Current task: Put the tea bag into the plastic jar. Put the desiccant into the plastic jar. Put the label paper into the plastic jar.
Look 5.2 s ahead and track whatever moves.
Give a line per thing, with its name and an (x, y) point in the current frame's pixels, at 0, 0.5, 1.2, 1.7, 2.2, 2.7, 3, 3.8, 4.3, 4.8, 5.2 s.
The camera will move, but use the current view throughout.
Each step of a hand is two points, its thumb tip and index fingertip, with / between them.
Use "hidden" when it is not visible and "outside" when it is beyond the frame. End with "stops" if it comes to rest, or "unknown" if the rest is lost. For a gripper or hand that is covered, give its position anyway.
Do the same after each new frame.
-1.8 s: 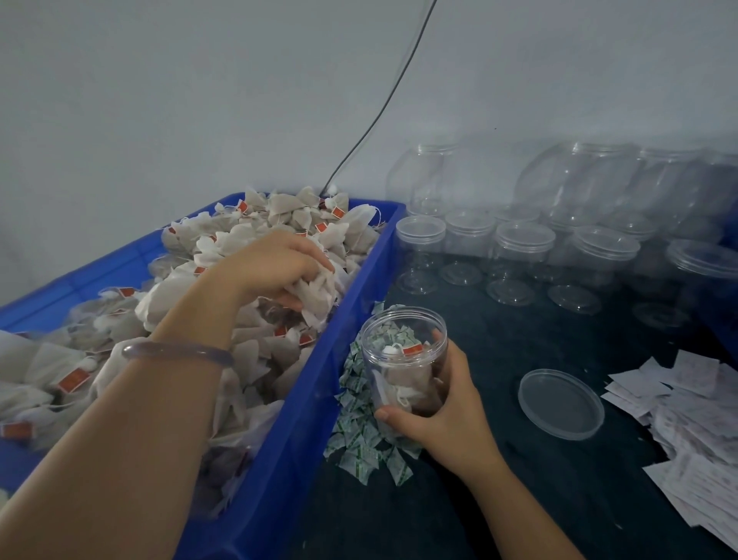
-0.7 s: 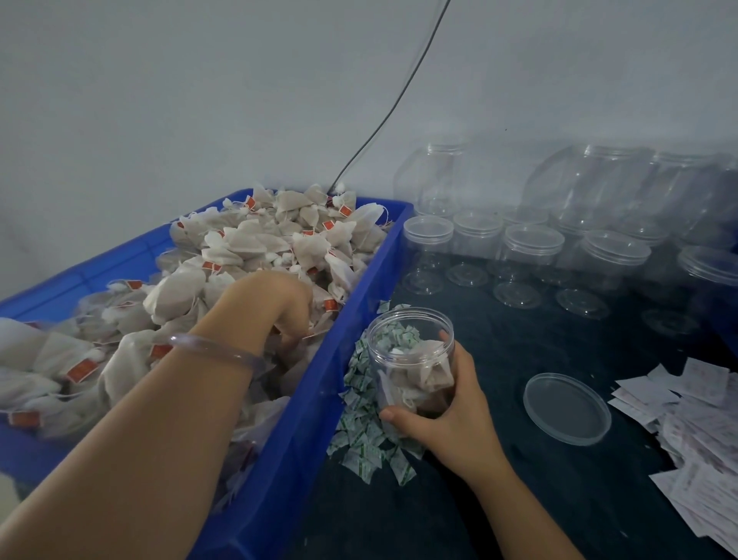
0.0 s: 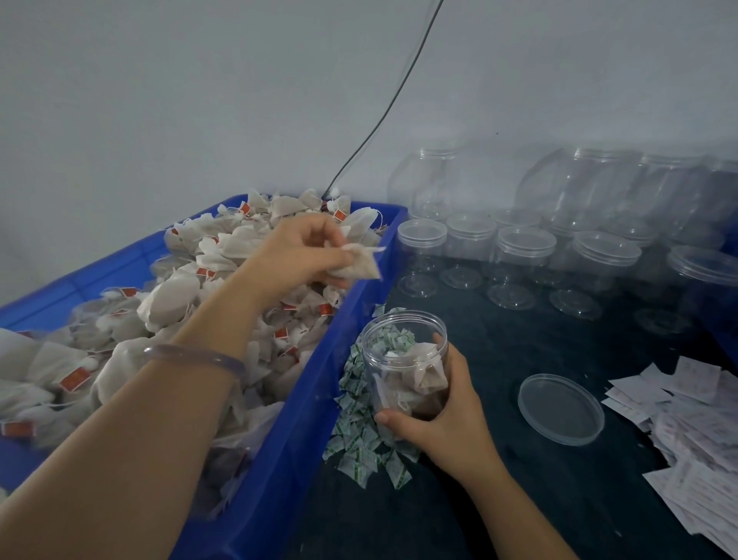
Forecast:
clear plastic jar: (406, 375) (409, 374) (532, 423) (529, 427) (528, 423) (523, 418) (520, 422) (517, 424) (519, 422) stops
white tea bag: (359, 262) (403, 367) hidden hidden hidden hidden hidden hidden hidden hidden hidden
green desiccant packet: hidden hidden hidden (412, 362) (518, 359) hidden hidden (544, 411) stops
white label paper: hidden hidden hidden hidden hidden hidden hidden (700, 429) (653, 360) (510, 418) (512, 419)
left hand: (352, 260)/(346, 255) (421, 306)/(422, 310) (442, 323)/(438, 323) (425, 364)/(411, 361) (529, 365)/(532, 360) (513, 367)/(501, 337) (460, 362)/(517, 387) (465, 371)/(516, 388) (455, 370)/(510, 387) stops
right hand: (372, 423)/(424, 334) (375, 416)/(423, 329) (488, 482)/(544, 384) (481, 484)/(536, 389) (484, 471)/(533, 383) (482, 464)/(532, 380) (526, 441)/(539, 379) (703, 417)/(696, 404) (629, 375)/(660, 343) (580, 370)/(558, 364) (553, 392)/(584, 369)

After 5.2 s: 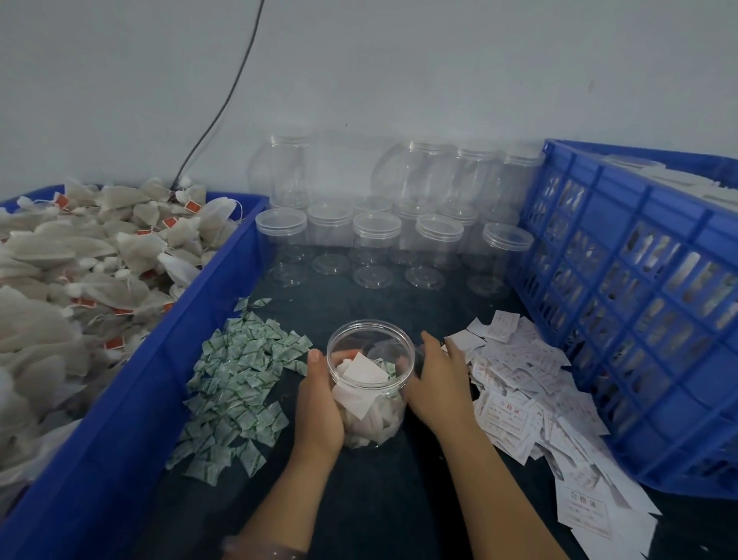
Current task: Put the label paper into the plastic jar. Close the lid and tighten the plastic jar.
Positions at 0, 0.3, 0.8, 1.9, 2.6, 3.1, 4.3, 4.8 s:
clear plastic lid: (415, 366) (410, 354) (402, 327) (365, 351) stops
white label paper: (361, 384) (361, 385) (361, 386) (360, 407) (378, 411) hidden (383, 410) (383, 408)
left hand: (309, 348)/(363, 357) (309, 348)/(361, 356) (309, 346)/(362, 356) (319, 348)/(359, 361) (328, 351)/(349, 363) (328, 353)/(362, 360) (315, 346)/(361, 361) (314, 348)/(352, 372)
right hand: (399, 354)/(425, 331) (398, 353)/(417, 315) (391, 339)/(398, 330) (312, 373)/(314, 326) (309, 367)/(313, 320) (307, 356)/(327, 314) (323, 386)/(333, 303) (332, 389)/(320, 308)

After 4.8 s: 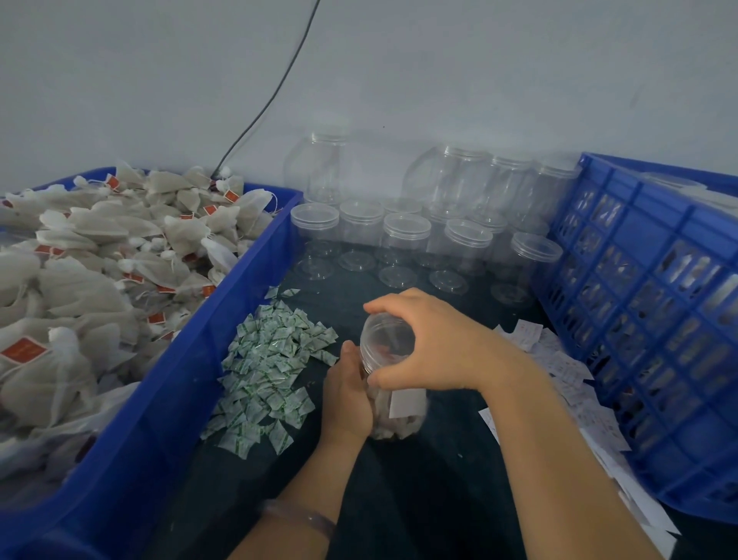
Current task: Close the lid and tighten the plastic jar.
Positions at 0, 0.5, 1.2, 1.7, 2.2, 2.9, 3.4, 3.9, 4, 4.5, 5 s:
left hand: (346, 338)/(378, 366) (347, 337)/(386, 362) (342, 342)/(390, 352) (346, 339)/(389, 352) (343, 335)/(386, 352) (349, 344)/(378, 358) (347, 344)/(375, 361) (355, 343)/(373, 357) (355, 338)/(389, 349) (365, 349)/(390, 360) (365, 353)/(383, 365)
right hand: (365, 378)/(355, 300) (360, 366)/(360, 296) (359, 360)/(361, 301) (371, 312)/(389, 293) (362, 327)/(375, 299) (350, 376)/(355, 306) (353, 361)/(348, 308) (346, 342)/(358, 314) (344, 353)/(357, 318) (352, 351)/(362, 319) (349, 359)/(363, 316)

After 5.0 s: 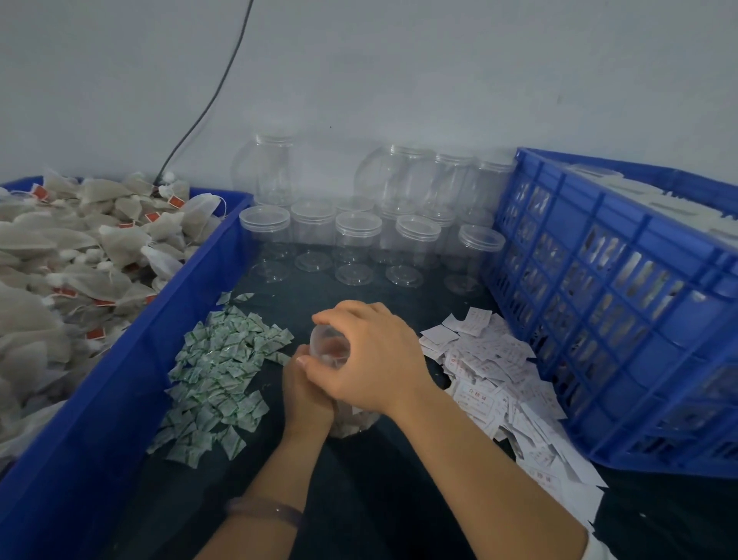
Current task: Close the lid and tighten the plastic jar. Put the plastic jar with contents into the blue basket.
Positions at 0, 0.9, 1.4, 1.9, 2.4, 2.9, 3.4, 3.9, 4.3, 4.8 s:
clear plastic jar: (348, 388) (344, 396) (346, 396) (344, 395) (344, 395) (346, 391) (375, 372) (690, 190) outside outside
clear plastic lid: (346, 344) (345, 353) (345, 353) (345, 353) (344, 351) (345, 347) (377, 336) outside outside outside
left hand: (318, 351)/(336, 360) (313, 346)/(341, 359) (306, 346)/(341, 357) (300, 335)/(352, 345) (301, 344)/(335, 356) (304, 339)/(336, 348) (321, 323)/(369, 338) (630, 65)/(709, 117) outside (713, 61)/(703, 67)
right hand: (295, 357)/(310, 314) (292, 382)/(308, 316) (302, 368)/(310, 316) (296, 366)/(309, 318) (294, 361)/(314, 315) (297, 354)/(314, 314) (336, 381)/(381, 304) (697, 127)/outside outside (720, 83)/outside

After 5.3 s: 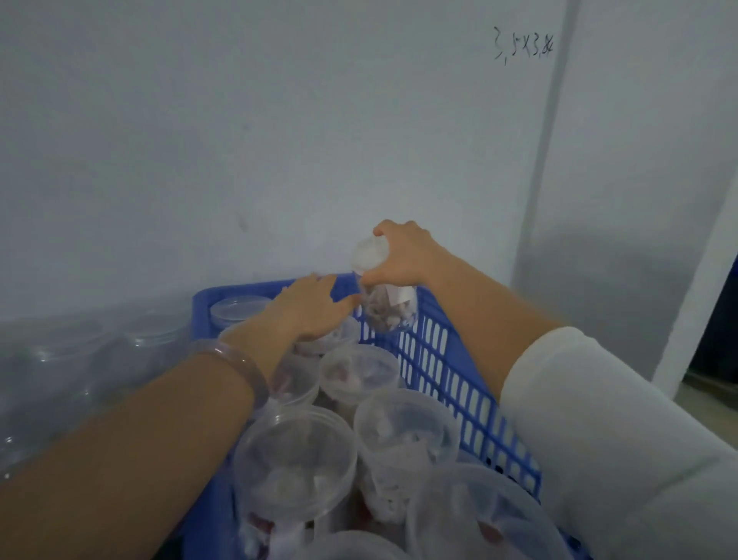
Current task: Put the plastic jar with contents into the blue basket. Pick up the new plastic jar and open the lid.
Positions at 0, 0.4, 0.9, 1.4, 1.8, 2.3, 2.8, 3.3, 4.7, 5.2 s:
clear plastic jar: (387, 289) (372, 311) (352, 321) (354, 321) hidden hidden hidden hidden hidden hidden
clear plastic lid: (379, 253) (366, 286) (349, 295) (347, 294) hidden hidden hidden hidden hidden hidden
white label paper: (399, 294) (384, 319) hidden hidden hidden hidden hidden hidden hidden hidden
left hand: (357, 295)/(332, 275) (350, 323)/(329, 315) (349, 315)/(324, 305) (337, 321)/(322, 308) (293, 278)/(288, 248) outside outside outside unknown
right hand: (361, 277)/(375, 230) (351, 306)/(367, 275) (338, 318)/(346, 290) (354, 312)/(333, 284) (303, 287)/(263, 235) outside/(44, 377) outside unknown

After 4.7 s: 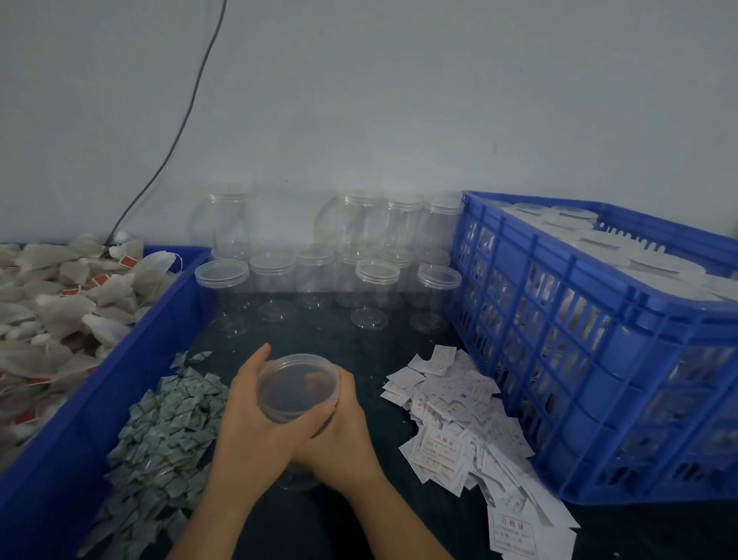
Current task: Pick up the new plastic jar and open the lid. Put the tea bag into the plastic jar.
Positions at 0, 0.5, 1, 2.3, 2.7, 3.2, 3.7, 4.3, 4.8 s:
clear plastic jar: (300, 430) (299, 430) (299, 429) (298, 428) (298, 426) (297, 425) (299, 423) (298, 423) (266, 403)
clear plastic lid: (297, 387) (298, 389) (296, 387) (296, 384) (295, 379) (270, 365) (284, 386) hidden hidden
left hand: (327, 410)/(274, 341) (319, 411)/(273, 341) (305, 419)/(251, 349) (329, 414)/(256, 337) (332, 399)/(256, 325) (246, 342)/(268, 362) (263, 345)/(276, 356) (254, 334)/(277, 344) (152, 281)/(163, 275)
right hand: (261, 440)/(308, 369) (262, 439)/(310, 370) (259, 444)/(307, 369) (264, 438)/(307, 365) (263, 436)/(305, 363) (261, 445)/(308, 362) (264, 446)/(310, 361) (265, 454)/(306, 364) (232, 433)/(283, 344)

